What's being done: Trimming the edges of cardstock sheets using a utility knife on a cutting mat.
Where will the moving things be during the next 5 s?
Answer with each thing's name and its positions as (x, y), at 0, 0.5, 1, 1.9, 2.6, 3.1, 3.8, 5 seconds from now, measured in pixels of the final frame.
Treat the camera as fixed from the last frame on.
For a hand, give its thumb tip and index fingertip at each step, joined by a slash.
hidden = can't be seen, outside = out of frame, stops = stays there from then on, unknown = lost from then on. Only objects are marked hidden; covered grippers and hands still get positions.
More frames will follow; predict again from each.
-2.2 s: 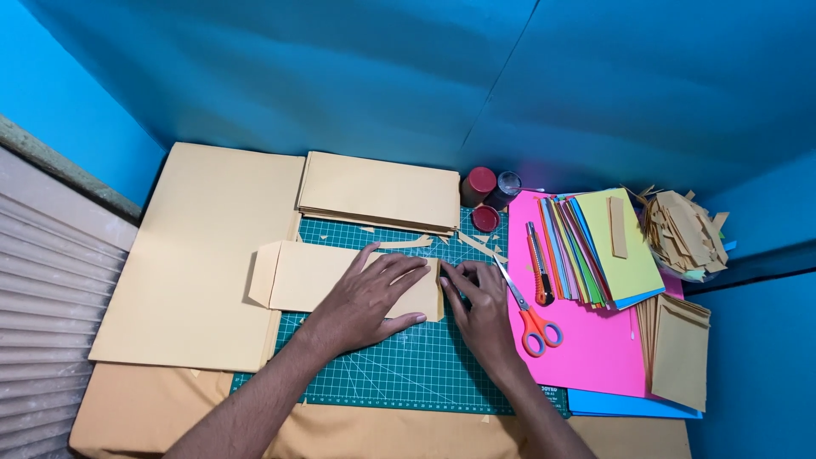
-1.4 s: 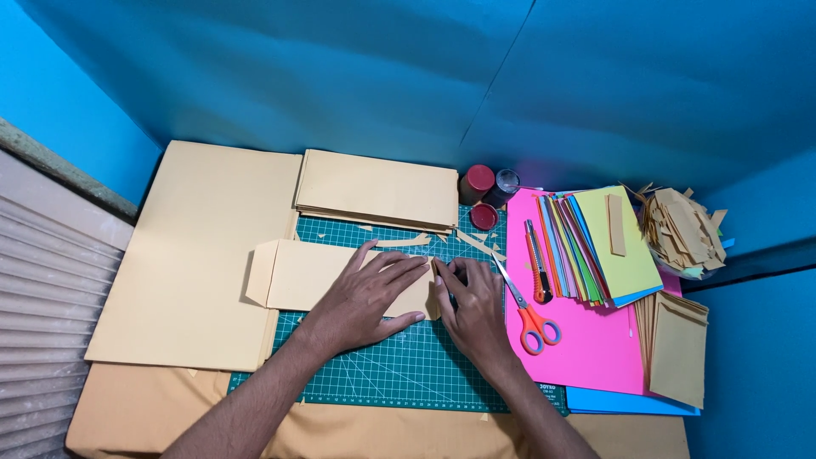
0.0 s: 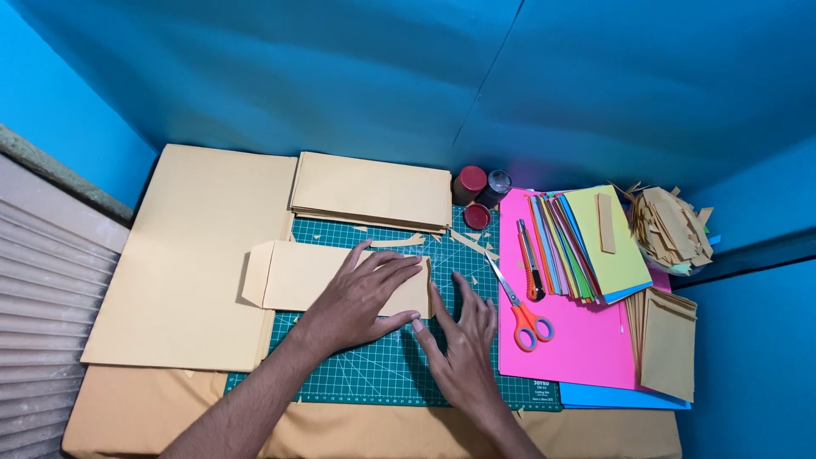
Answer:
left hand: (419, 317)/(423, 263) (419, 318)/(423, 263) (420, 317)/(423, 264) (419, 317)/(421, 263) (418, 316)/(422, 264) (405, 297)/(421, 266) stops
right hand: (418, 324)/(428, 282) (420, 330)/(429, 290) (417, 340)/(429, 298) (405, 349)/(430, 298) (384, 357)/(428, 292) (398, 342)/(426, 288) (387, 333)/(426, 276) (400, 306)/(429, 257)

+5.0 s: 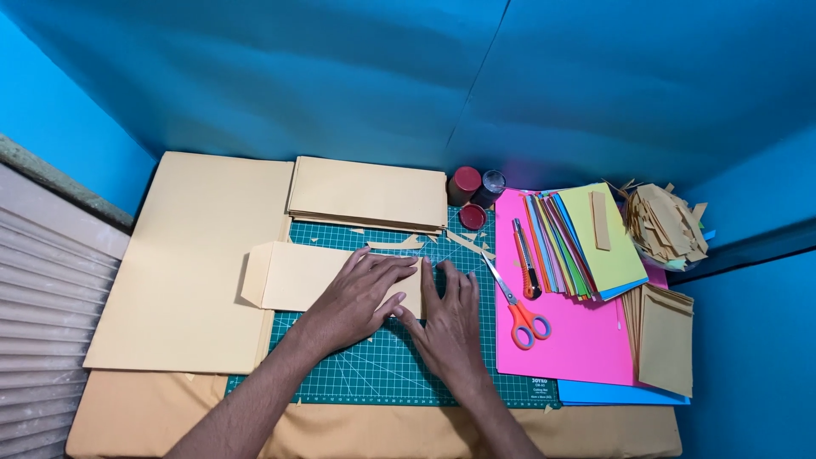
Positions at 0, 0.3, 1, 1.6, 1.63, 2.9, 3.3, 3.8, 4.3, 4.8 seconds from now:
curved tan paper strip: (393, 246) (393, 246) (393, 246) (393, 246) (393, 246) (390, 247) (509, 237) hidden hidden hidden
right hand: (397, 307)/(426, 258) (389, 310)/(423, 260) (394, 324)/(421, 270) (394, 343)/(420, 288) (391, 348)/(420, 289) (412, 248)/(400, 234) (526, 259)/(527, 246) (678, 237)/(681, 231) (444, 307)/(462, 266) (387, 322)/(418, 264)

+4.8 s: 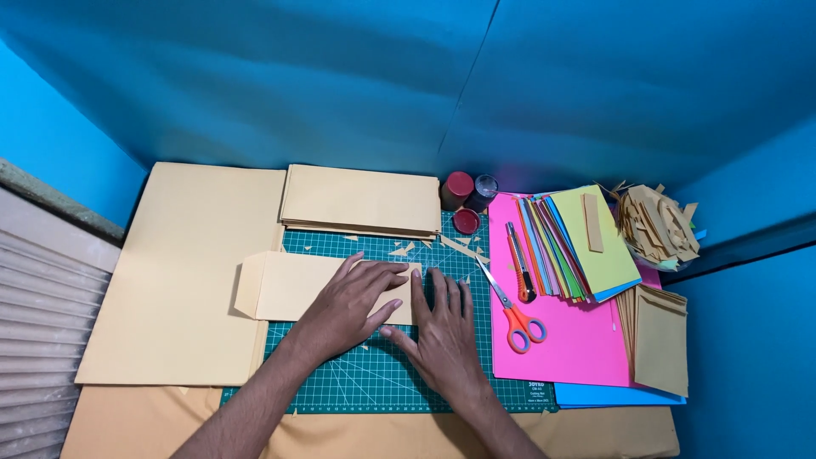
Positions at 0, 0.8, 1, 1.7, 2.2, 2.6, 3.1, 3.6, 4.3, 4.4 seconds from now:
tan paper envelope: (328, 288) (328, 288) (328, 288) (353, 269) (386, 251) (399, 263) (381, 286) (391, 276) stops
left hand: (400, 305)/(409, 275) (399, 308)/(413, 274) (373, 283)/(388, 250) (339, 333)/(352, 327) (366, 265)/(345, 233) (375, 277)/(365, 244) (398, 365)/(383, 368) (396, 316)/(412, 295) (392, 312)/(400, 304) (393, 315)/(400, 307)
right hand: (383, 329)/(413, 270) (424, 338)/(434, 302) (411, 326)/(420, 284) (419, 300)/(417, 289) (430, 316)/(429, 301) (419, 312)/(422, 289) (447, 297)/(445, 286) (438, 303)/(427, 295) (473, 278)/(472, 266) (480, 278)/(479, 262)

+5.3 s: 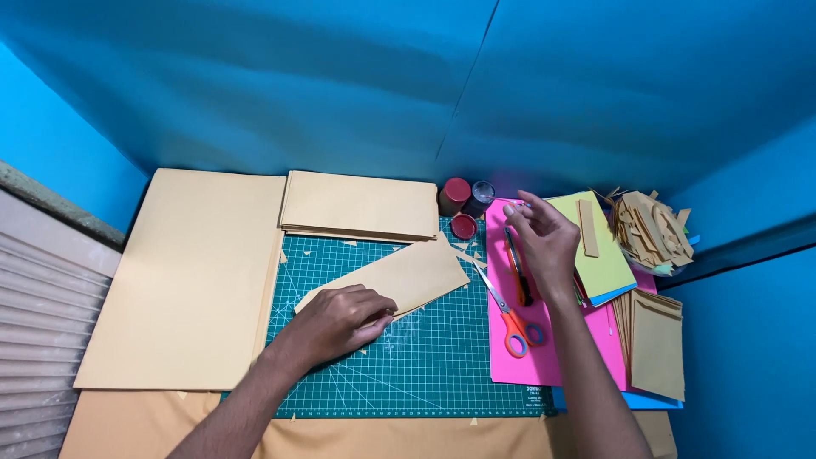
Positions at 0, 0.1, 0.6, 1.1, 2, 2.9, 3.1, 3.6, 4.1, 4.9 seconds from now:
tan paper envelope: (383, 283) (381, 283) (383, 283) (382, 284) (380, 285) (381, 285) (381, 285) (381, 285) (367, 301) (370, 309)
thin glue applicator stick: (520, 207) (512, 200) (502, 195) (500, 186) (491, 270) (453, 311) (456, 313) (465, 310) stops
left hand: (388, 318)/(395, 310) (387, 318)/(394, 311) (382, 321)/(393, 307) (380, 321)/(392, 310) (380, 315)/(393, 314) (383, 324)/(395, 308) (384, 321)/(394, 308) (390, 316)/(393, 308) (382, 331)/(391, 314) (415, 305)/(448, 287)
right hand: (508, 208)/(519, 192) (503, 205)/(509, 192) (498, 196)/(502, 185) (506, 186)/(508, 177) (495, 272)/(500, 267) (464, 324)/(458, 306) (462, 325)/(459, 312) (471, 324)/(470, 313) stops

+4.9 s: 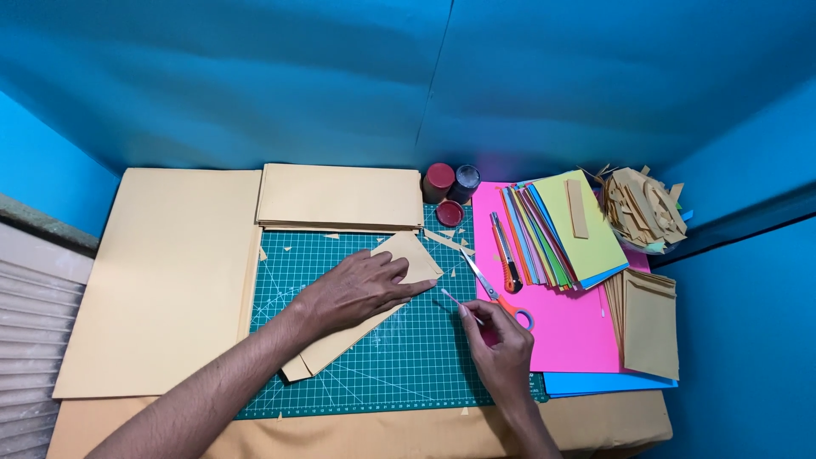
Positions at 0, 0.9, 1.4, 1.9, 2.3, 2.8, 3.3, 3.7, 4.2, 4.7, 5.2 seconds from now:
thin glue applicator stick: (458, 302) (461, 301) (461, 301) (463, 301) (464, 299) (454, 293) (454, 288) (455, 285) (452, 291) stops
left hand: (403, 297)/(436, 277) (371, 355)/(407, 308) (375, 359)/(406, 303) (413, 300)/(442, 274) (419, 305)/(429, 272) (409, 289)/(408, 290) stops
right hand: (463, 315)/(464, 305) (466, 314)/(467, 302) (467, 313)/(466, 303) (467, 312)/(468, 302) (467, 311)/(468, 301) (458, 303)/(458, 296) (458, 295)/(458, 289) (458, 294)/(460, 285) (454, 295)/(454, 290) stops

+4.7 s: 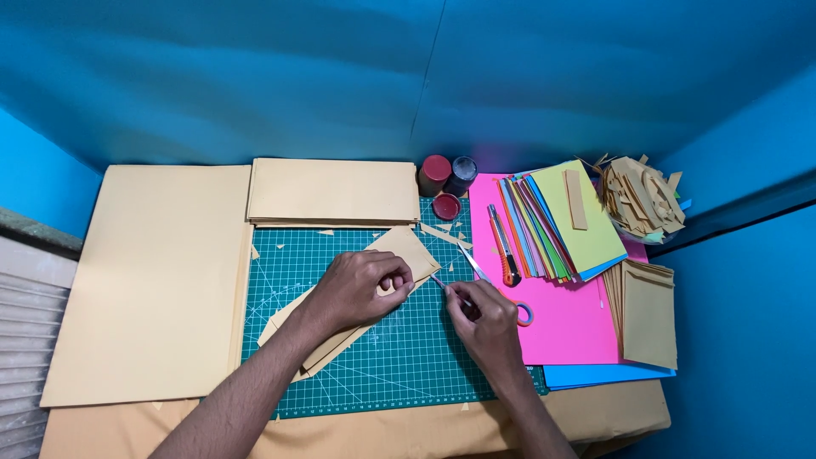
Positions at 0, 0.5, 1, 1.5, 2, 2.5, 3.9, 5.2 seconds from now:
tan paper envelope: (352, 301) (352, 301) (352, 300) (350, 299) (350, 296) (349, 293) (342, 319) (337, 317)
thin glue applicator stick: (446, 288) (446, 287) (442, 293) (479, 301) (483, 300) (487, 296) (477, 167) (423, 281)
left hand: (406, 285)/(408, 285) (405, 283)/(407, 284) (407, 283)/(409, 283) (402, 284)/(441, 258) (395, 287)/(440, 260) (395, 282)/(437, 260) (387, 307)/(385, 281) (368, 300)/(361, 302)
right hand: (450, 292)/(450, 287) (450, 290)/(450, 286) (451, 295)/(451, 293) (485, 312)/(484, 303) (489, 312)/(489, 300) (495, 308)/(493, 298) (484, 164)/(483, 165) (430, 283)/(432, 278)

